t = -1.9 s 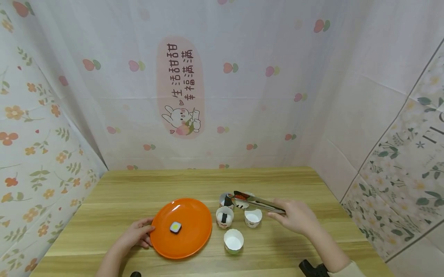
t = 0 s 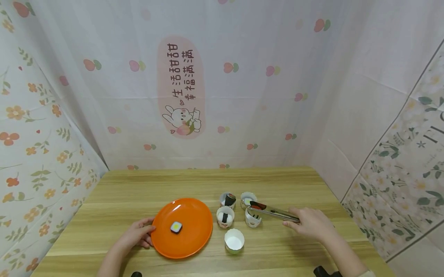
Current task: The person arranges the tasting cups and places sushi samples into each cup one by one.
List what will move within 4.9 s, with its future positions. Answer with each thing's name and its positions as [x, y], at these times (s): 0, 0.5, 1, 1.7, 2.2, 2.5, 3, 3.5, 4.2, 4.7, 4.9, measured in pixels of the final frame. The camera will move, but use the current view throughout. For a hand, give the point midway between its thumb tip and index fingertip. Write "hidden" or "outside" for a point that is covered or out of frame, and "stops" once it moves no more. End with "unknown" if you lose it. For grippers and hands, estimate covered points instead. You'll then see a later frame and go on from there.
metal tongs: [273, 212] [273, 213] [270, 210] [267, 208] [265, 205] [260, 206] [251, 206] [237, 209] [222, 212] [212, 215] [208, 215]
right hand: [287, 220] [287, 220] [286, 219] [284, 220] [279, 218] [275, 217] [266, 217] [253, 219] [240, 220] [230, 222] [225, 220]

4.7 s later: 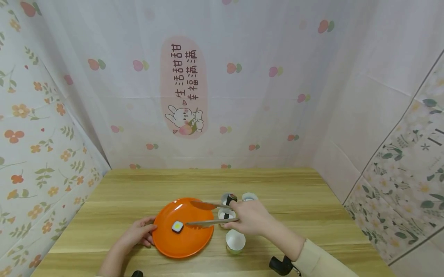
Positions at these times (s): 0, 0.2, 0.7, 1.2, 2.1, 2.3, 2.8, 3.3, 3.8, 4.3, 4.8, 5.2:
metal tongs: [214, 215] [210, 215] [204, 217] [200, 220] [196, 221] [195, 222] [194, 222] [192, 223] [192, 223] [193, 223] [194, 223] [198, 222]
right hand: [231, 222] [227, 221] [222, 223] [216, 226] [212, 230] [211, 231] [210, 231] [209, 230] [209, 230] [209, 230] [210, 230] [213, 230]

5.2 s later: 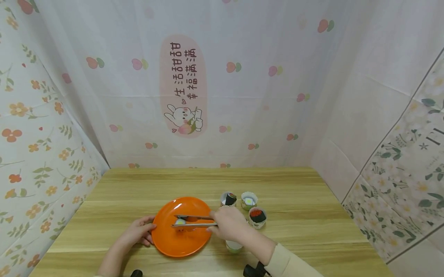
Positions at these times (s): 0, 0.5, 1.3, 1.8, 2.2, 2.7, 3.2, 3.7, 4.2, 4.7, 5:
metal tongs: [197, 222] [204, 220] [216, 214] [224, 217] [230, 220] [240, 224] [248, 228] [254, 231] stops
square sushi roll with yellow center: [180, 223] [186, 221] [196, 214] [204, 216] [210, 221] [217, 225] [226, 228] [232, 231] [233, 232] [237, 241] [237, 241]
right hand: [213, 229] [220, 228] [232, 222] [242, 224] [252, 228] [260, 232] [267, 236] [272, 239] stops

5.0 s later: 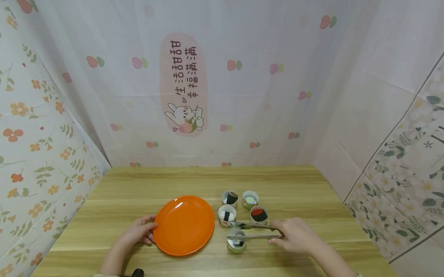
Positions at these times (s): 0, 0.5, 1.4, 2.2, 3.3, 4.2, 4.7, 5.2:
metal tongs: [255, 232] [255, 230] [264, 212] [279, 201] [296, 193] [295, 196] [293, 198] [292, 201]
right hand: [274, 240] [273, 240] [276, 224] [288, 216] [304, 208] [302, 211] [300, 215] [301, 217]

